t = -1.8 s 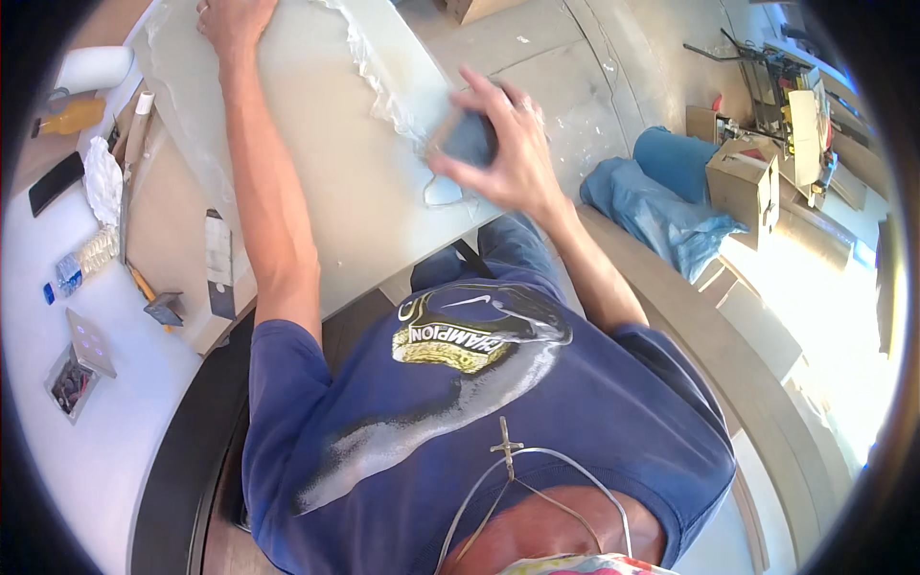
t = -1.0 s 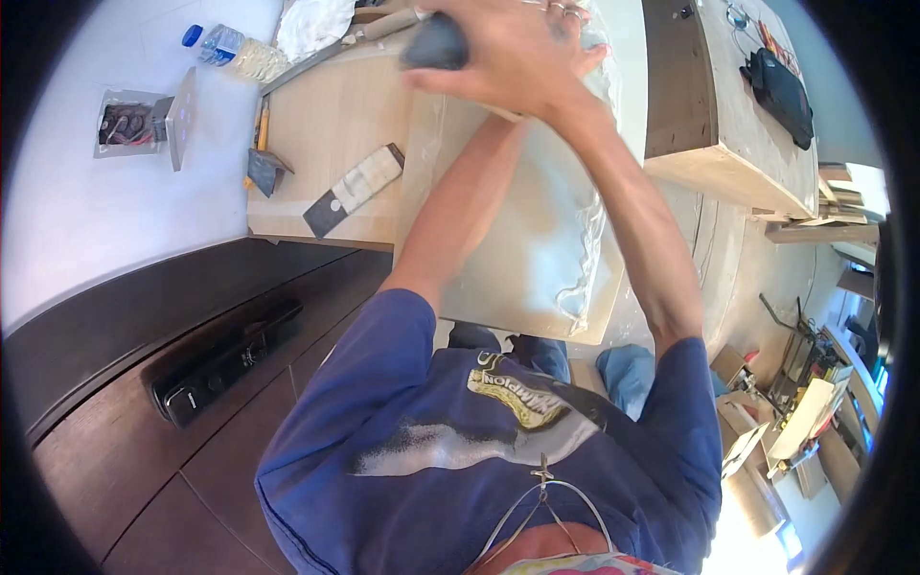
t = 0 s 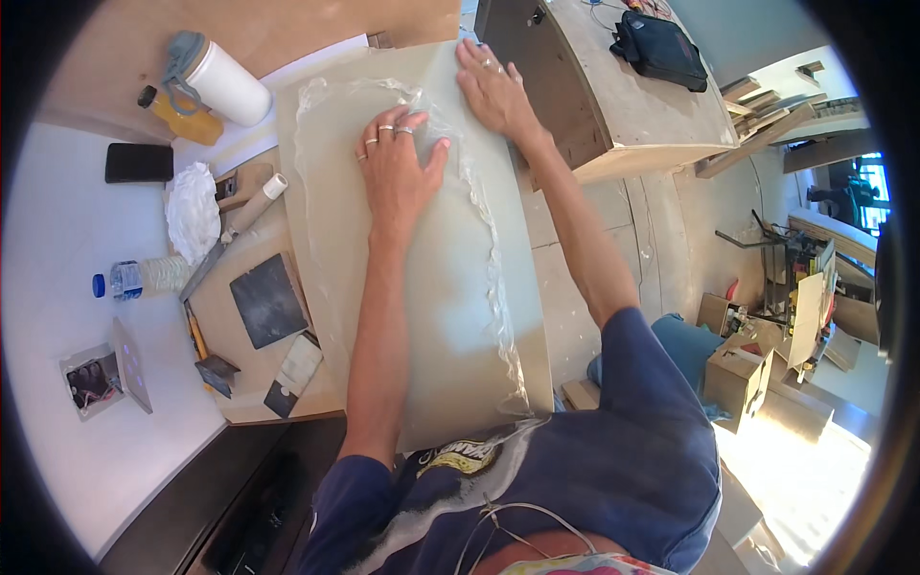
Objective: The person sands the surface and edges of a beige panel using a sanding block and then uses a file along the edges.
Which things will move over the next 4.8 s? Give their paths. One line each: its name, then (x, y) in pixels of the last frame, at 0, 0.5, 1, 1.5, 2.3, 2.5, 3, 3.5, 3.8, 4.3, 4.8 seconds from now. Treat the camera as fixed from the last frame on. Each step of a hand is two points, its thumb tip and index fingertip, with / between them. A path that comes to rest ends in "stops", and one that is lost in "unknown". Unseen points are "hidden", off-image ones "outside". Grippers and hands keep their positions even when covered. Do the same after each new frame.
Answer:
small folded dark sandpaper: (217, 374) (217, 374) (217, 374) (217, 374) (217, 374) (217, 374) (217, 374) (217, 374) (217, 374) (209, 382) (200, 393)
left hand: (440, 143)/(423, 118) (454, 140)/(437, 115) (436, 129)/(421, 107) (408, 117)/(396, 92) (287, 357)/(256, 328) (293, 353)/(260, 324) (286, 354)/(264, 324) (285, 356)/(265, 336) (275, 353)/(257, 328) (218, 309)/(192, 289) (211, 385)/(180, 377)
right hand: (461, 74)/(461, 51) (475, 31)/(474, 35) (524, 258)/(524, 226) (541, 388)/(542, 361) (538, 307)/(533, 294) (551, 303)/(544, 291) (553, 294)/(549, 285) (525, 426)/(526, 421) (576, 390)/(559, 380) (619, 325)/(620, 306) (596, 307)/(602, 272)

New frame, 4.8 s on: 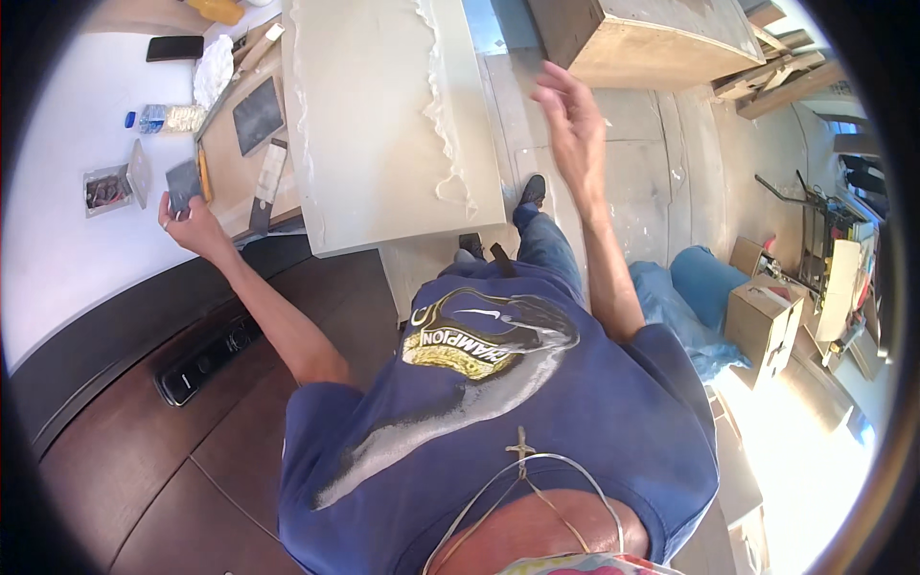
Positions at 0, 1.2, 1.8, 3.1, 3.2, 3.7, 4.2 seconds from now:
left hand: (198, 191)/(174, 186) outside outside outside outside stops
right hand: (541, 93)/(549, 67) (507, 193)/(506, 174) (504, 165)/(501, 150) (501, 148)/(498, 138) (503, 155)/(503, 143) (499, 130)/(503, 115) (499, 151)/(512, 133)

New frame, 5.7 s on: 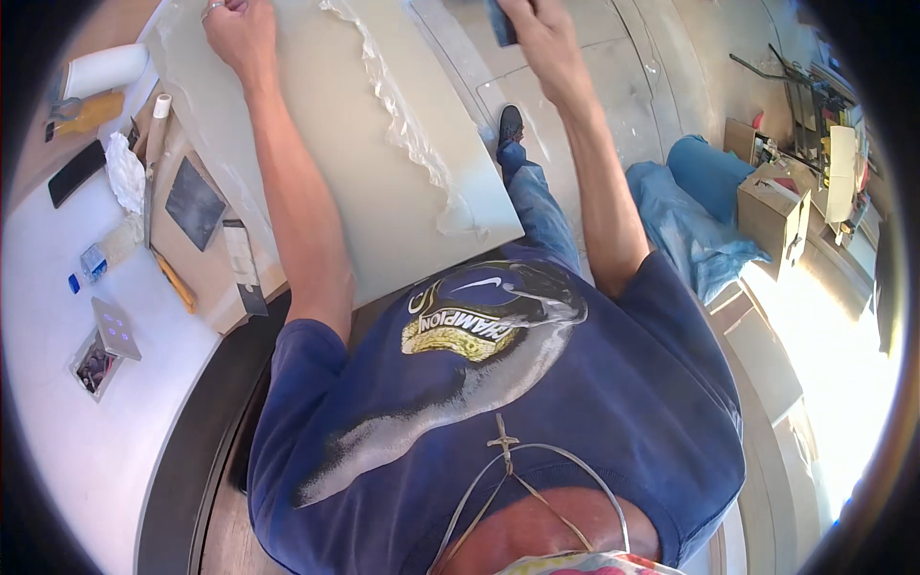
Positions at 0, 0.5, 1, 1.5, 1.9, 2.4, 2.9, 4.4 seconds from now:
small folded dark sandpaper: (502, 22) outside outside outside outside outside outside outside
left hand: outside outside outside outside outside (262, 3)/outside (262, 9)/outside outside
right hand: outside (447, 76)/(445, 52) (405, 1)/outside outside outside outside outside outside

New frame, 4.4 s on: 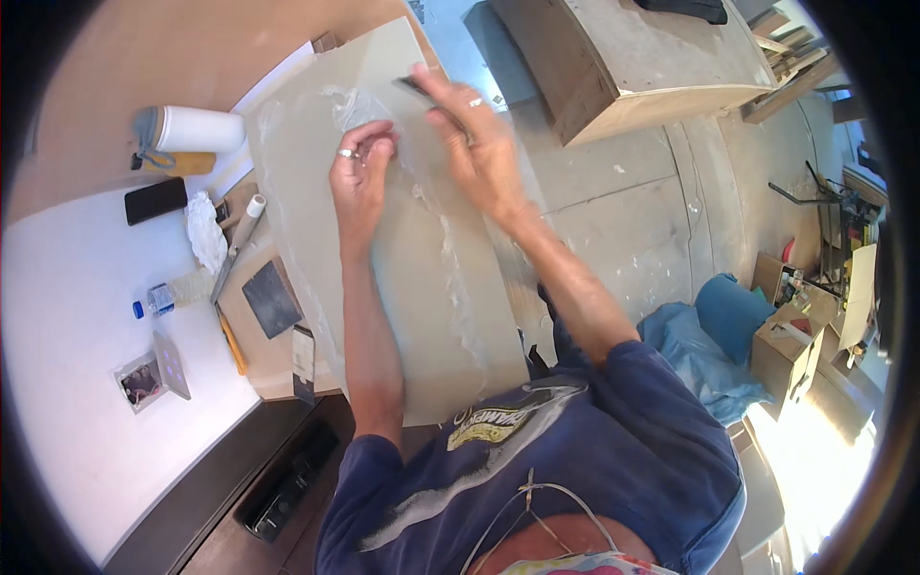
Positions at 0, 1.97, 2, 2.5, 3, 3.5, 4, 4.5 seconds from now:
small folded dark sandpaper: (413, 88) (387, 23) (390, 28) (423, 47) (416, 30) (416, 24) (417, 57) (396, 21)
left hand: (387, 141)/(387, 125) (333, 144)/(309, 137) stops
right hand: (424, 118)/(415, 77) (408, 39)/(391, 29) (409, 37)/(393, 27) (441, 28)/(421, 47) (406, 39)/(406, 28) (424, 12)/(410, 19) (413, 79)/(403, 45) (413, 35)/(389, 22)

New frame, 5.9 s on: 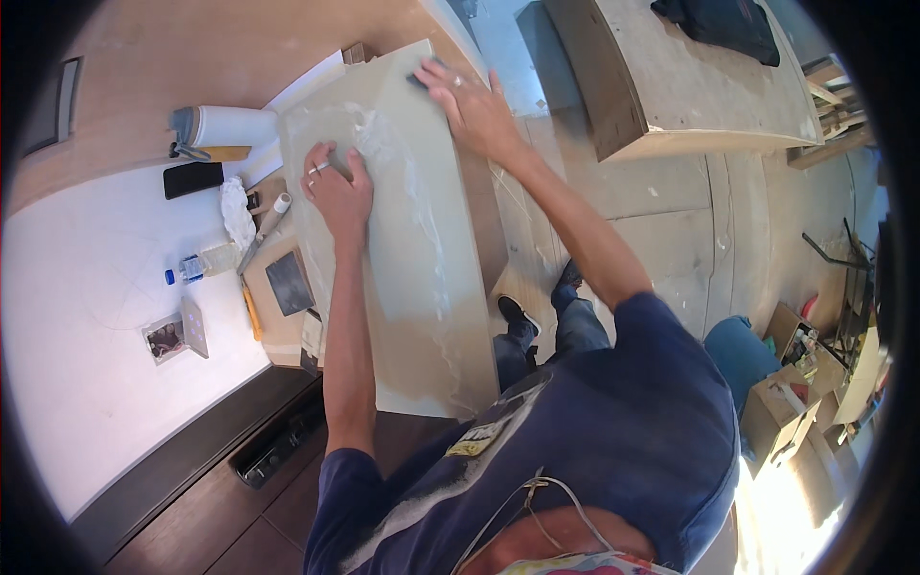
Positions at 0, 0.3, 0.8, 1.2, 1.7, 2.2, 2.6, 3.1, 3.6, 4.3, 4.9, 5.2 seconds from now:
small folded dark sandpaper: (418, 79) (422, 67) (414, 44) (414, 61) (415, 84) (419, 70) (423, 59) (497, 166) (449, 189) (542, 296) (594, 366) (618, 338)
right hand: (434, 86)/(419, 69) (439, 83)/(422, 64) (438, 55)/(418, 38) (439, 67)/(418, 48) (438, 87)/(419, 67) (432, 48)/(415, 32) (443, 73)/(422, 53) (515, 199)/(488, 165) (468, 234)/(441, 203) (474, 269)/(450, 234) (608, 398)/(601, 368) (633, 371)/(623, 338)

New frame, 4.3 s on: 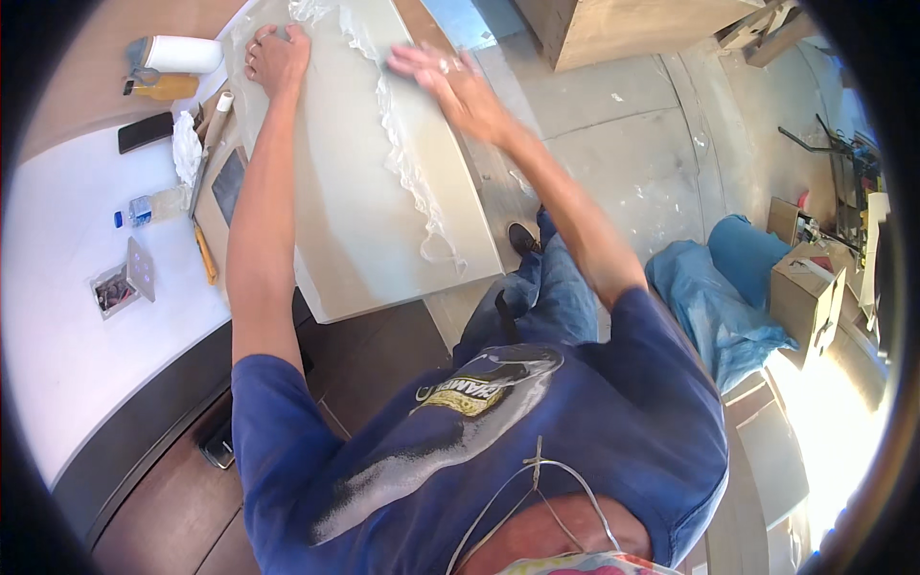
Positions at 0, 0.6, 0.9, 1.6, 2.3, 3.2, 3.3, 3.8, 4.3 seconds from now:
small folded dark sandpaper: (511, 134) (600, 220) (616, 179) (589, 190) (457, 135) (219, 221) (221, 223) (228, 231) (228, 231)
left hand: (293, 26)/(268, 28) (354, 47)/(348, 24) (427, 101)/(427, 85) (464, 169)/(449, 136) (392, 128)/(379, 108) (209, 222)/(191, 227) (222, 198)/(202, 197) (235, 130)/(214, 119) (239, 133)/(217, 122)
right hand: (417, 75)/(389, 62) (630, 232)/(608, 203) (646, 189)/(620, 164) (615, 199)/(591, 179) (472, 170)/(451, 142) (478, 126)/(478, 118) (464, 145)/(472, 130) (465, 159)/(475, 152) (466, 132)/(472, 134)

